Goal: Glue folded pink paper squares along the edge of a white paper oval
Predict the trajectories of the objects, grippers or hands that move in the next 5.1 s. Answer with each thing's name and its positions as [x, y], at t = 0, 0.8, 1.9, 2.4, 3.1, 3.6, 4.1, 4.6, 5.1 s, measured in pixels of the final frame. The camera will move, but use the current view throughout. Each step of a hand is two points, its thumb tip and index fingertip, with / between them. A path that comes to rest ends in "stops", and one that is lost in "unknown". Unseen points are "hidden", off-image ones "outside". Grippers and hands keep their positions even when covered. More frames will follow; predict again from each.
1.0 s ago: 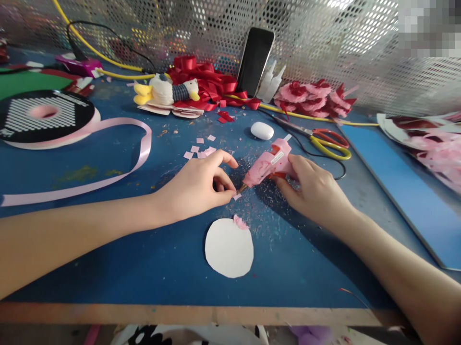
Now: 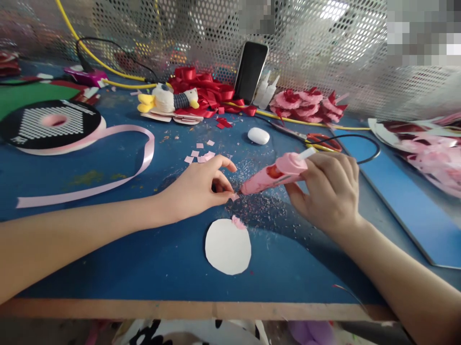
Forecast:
pink hot glue gun: [277, 173] [278, 156] stops
small pink paper square: [235, 196] [244, 178] [248, 187] [253, 187] [249, 192] [249, 193] [253, 193] [250, 197] [245, 190]
left hand: [234, 196]/[234, 176] [241, 177]/[228, 169] [249, 186]/[247, 187] [254, 193]/[255, 189] [241, 193]/[244, 197] [243, 194]/[251, 195] [254, 198]/[247, 196] [252, 200]/[245, 205] [244, 187]/[240, 195]
right hand: [288, 177]/[282, 161] [252, 179]/[247, 186] [256, 190]/[248, 191] [262, 192]/[259, 193] [256, 195]/[255, 198] [259, 192]/[255, 192] [262, 192]/[254, 196] [258, 197]/[255, 198] [253, 192]/[253, 192]

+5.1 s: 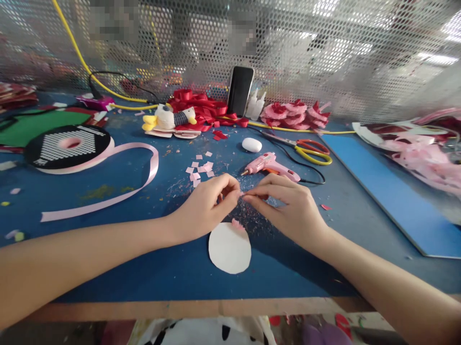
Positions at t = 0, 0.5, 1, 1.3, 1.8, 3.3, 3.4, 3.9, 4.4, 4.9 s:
pink hot glue gun: [266, 163] [266, 163] [266, 163] [266, 164] [259, 175] [260, 174] [263, 176] [269, 159] stops
white paper oval: [230, 247] [231, 238] [232, 227] stops
small pink paper square: [241, 195] [235, 181] [233, 182] hidden hidden hidden hidden [236, 211] stops
left hand: [240, 192]/[237, 199] [236, 180]/[231, 187] [231, 180]/[227, 187] [213, 201]/[213, 206] [225, 236]/[232, 238] [227, 235]/[231, 237] [226, 236]/[231, 237] [232, 211]/[229, 222] [237, 208]/[232, 219] [231, 230]/[230, 218]
right hand: [248, 196]/[248, 196] [246, 256]/[237, 248] [265, 178]/[267, 176] [268, 174]/[275, 168] [266, 184]/[274, 181] [270, 177]/[268, 174] [273, 176]/[268, 170] [273, 168]/[275, 153] [244, 209]/[240, 212] [248, 202]/[245, 205]

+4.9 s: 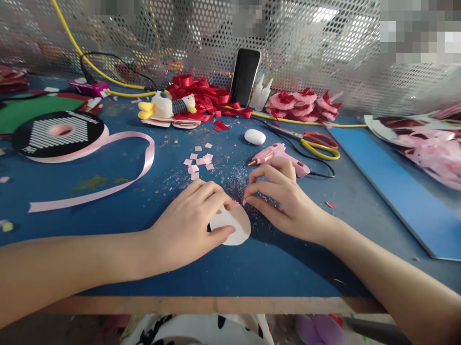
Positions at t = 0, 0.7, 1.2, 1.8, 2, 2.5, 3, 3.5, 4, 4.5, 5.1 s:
white paper oval: [230, 223] [230, 223] [230, 223] [239, 213] [244, 223] [238, 230] stops
small pink paper square: [236, 204] [236, 203] [236, 203] [244, 192] [245, 198] [240, 206] stops
small pink paper square: hidden hidden hidden hidden hidden [208, 158] [209, 159] [246, 179] [245, 188] [237, 188] [232, 189]
left hand: [229, 225]/[229, 213] [229, 227]/[224, 213] [230, 227]/[225, 213] [225, 202]/[216, 204] [207, 165]/[198, 183] [209, 176]/[213, 169] [210, 165]/[212, 165] [249, 179]/[239, 171] [240, 186]/[239, 189] [233, 187]/[230, 193] [230, 187]/[226, 192]
right hand: [249, 197]/[245, 200] [243, 200]/[241, 201] [244, 202]/[240, 203] [251, 197]/[252, 204] [254, 198]/[253, 206] [261, 177]/[261, 194] [264, 173]/[262, 190] [252, 181]/[251, 187] [253, 187]/[253, 192] [261, 177]/[261, 180] [280, 166]/[288, 163]

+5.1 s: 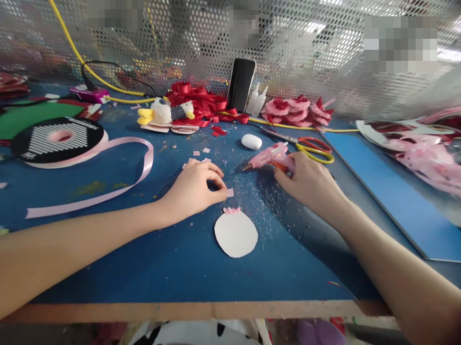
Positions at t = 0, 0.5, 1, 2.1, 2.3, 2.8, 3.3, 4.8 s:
pink hot glue gun: [272, 156] [257, 165] [256, 167] [258, 166] [265, 156] [262, 161] stops
small pink paper square: [230, 193] [230, 194] [230, 193] [230, 193] [232, 188] [242, 179] [244, 190] [250, 187]
left hand: [227, 191]/[224, 196] [227, 191]/[225, 194] [227, 190]/[225, 195] [228, 191]/[225, 196] [229, 186]/[226, 193] [235, 179]/[234, 182] [241, 187]/[239, 194] [246, 192]/[245, 191]
right hand: [276, 170]/[284, 167] [263, 181]/[267, 170] [265, 180]/[267, 172] [278, 171]/[265, 156] [276, 170]/[276, 145] [252, 182]/[251, 189] [251, 188]/[249, 194] [257, 189]/[254, 195]

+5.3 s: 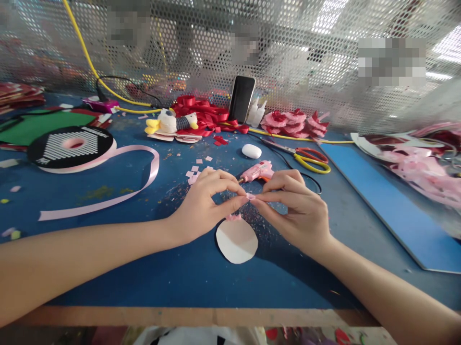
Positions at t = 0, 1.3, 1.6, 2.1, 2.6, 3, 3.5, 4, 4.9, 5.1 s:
small pink paper square: [250, 196] [248, 198] [248, 200] [247, 204] [250, 201] [244, 199] [247, 196] [234, 183] [233, 177] [234, 179]
left hand: [246, 198]/[245, 200] [247, 198]/[245, 201] [249, 201]/[244, 204] [249, 206]/[245, 211] [248, 202]/[246, 202] [244, 197]/[241, 204] [246, 196]/[243, 200] [234, 183]/[231, 191] [232, 178]/[229, 184] [234, 180]/[230, 186]
right hand: [255, 198]/[253, 204] [256, 198]/[252, 202] [253, 201]/[250, 202] [249, 206]/[251, 203] [253, 201]/[252, 202] [248, 201]/[252, 199] [255, 196]/[252, 198] [248, 245]/[268, 225] [263, 181]/[270, 182] [267, 178]/[274, 170]

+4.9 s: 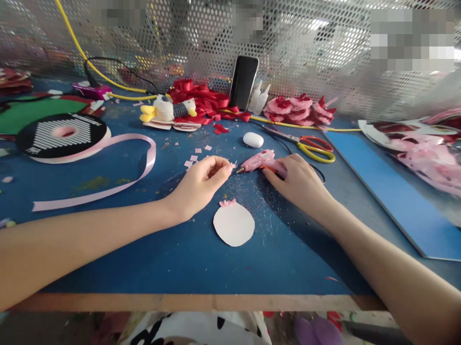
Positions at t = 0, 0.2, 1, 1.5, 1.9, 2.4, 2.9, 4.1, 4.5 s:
pink hot glue gun: [264, 161] [263, 157] [258, 169] [258, 169] [260, 168] [274, 151] [274, 157] stops
small pink paper square: [233, 166] [234, 168] [233, 167] [234, 170] [234, 172] [239, 176] [245, 182] [242, 174] [232, 165]
scissors with red and yellow handles: [301, 143] [301, 143] [301, 143] [301, 143] [301, 143] [301, 143] [301, 143] [301, 143] [322, 130]
left hand: [233, 166]/[230, 173] [235, 169]/[230, 175] [232, 168]/[230, 174] [235, 172]/[230, 176] [235, 173]/[230, 178] [238, 176]/[233, 185] [247, 181]/[241, 190] [242, 174]/[236, 183] [230, 164]/[227, 173]
right hand: [265, 170]/[272, 171] [269, 167]/[276, 159] [267, 176]/[275, 177] [268, 174]/[274, 177] [270, 172]/[271, 171] [276, 164]/[282, 145] [256, 183]/[252, 175] unknown

